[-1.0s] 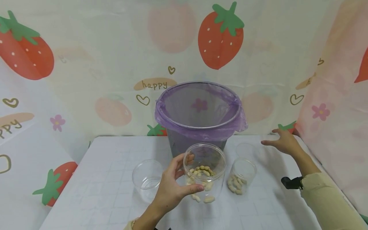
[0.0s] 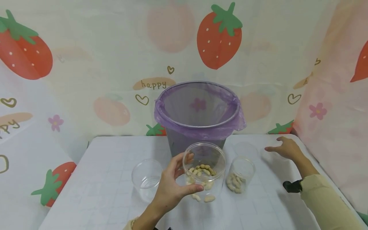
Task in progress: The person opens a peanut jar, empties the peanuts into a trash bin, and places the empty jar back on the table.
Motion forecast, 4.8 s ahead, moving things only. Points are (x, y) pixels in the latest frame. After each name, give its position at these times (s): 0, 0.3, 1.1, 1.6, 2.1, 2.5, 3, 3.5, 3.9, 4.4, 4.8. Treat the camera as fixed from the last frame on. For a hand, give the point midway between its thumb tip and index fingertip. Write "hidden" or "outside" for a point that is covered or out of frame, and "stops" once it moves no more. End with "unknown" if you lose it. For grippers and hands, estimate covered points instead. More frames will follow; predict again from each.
right hand: (263, 142) (265, 145) (262, 148) (263, 151) (263, 151) (263, 150) (263, 151) (263, 150) (262, 132) (256, 113) (247, 105)

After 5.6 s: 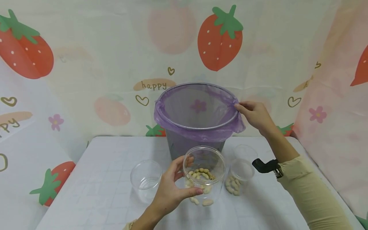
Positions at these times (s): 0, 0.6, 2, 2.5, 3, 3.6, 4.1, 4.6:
large clear plastic jar: (204, 175) (203, 175) (190, 165) (182, 157) (168, 150) (155, 141) (138, 125) (137, 115)
left hand: (195, 168) (194, 168) (182, 158) (174, 151) (162, 144) (148, 136) (135, 119) (136, 111)

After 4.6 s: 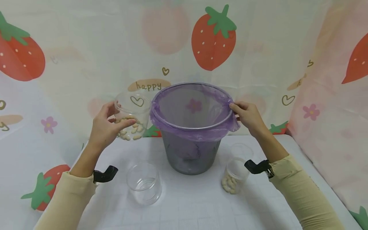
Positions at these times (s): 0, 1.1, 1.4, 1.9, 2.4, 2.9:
large clear plastic jar: (132, 116) (134, 96) (135, 93) (138, 91) (140, 89) (143, 88)
left hand: (131, 112) (135, 95) (137, 95) (141, 93) (143, 93) (147, 93)

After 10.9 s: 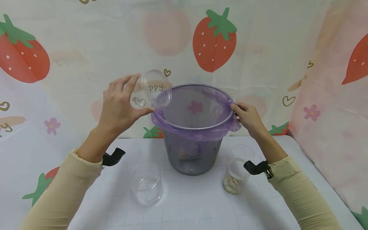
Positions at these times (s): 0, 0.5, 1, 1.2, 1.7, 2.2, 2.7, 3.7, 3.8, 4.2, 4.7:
large clear plastic jar: (151, 90) (147, 93) (144, 99) (143, 103) (145, 117) (158, 134) (173, 150) (187, 171) (187, 172) (187, 177) (190, 180)
left hand: (147, 96) (143, 98) (141, 103) (140, 106) (140, 118) (151, 136) (166, 150) (179, 168) (180, 169) (180, 172) (183, 176)

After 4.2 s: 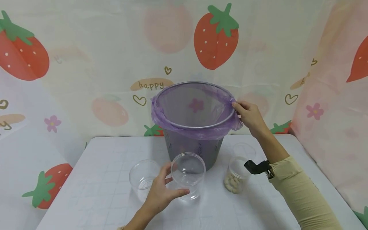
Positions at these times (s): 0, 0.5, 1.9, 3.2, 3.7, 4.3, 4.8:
left hand: (181, 171) (183, 175) (184, 177) (183, 175) (184, 171) (196, 165) (222, 173)
right hand: (226, 105) (226, 105) (226, 105) (226, 104) (231, 108) (239, 133) (246, 149)

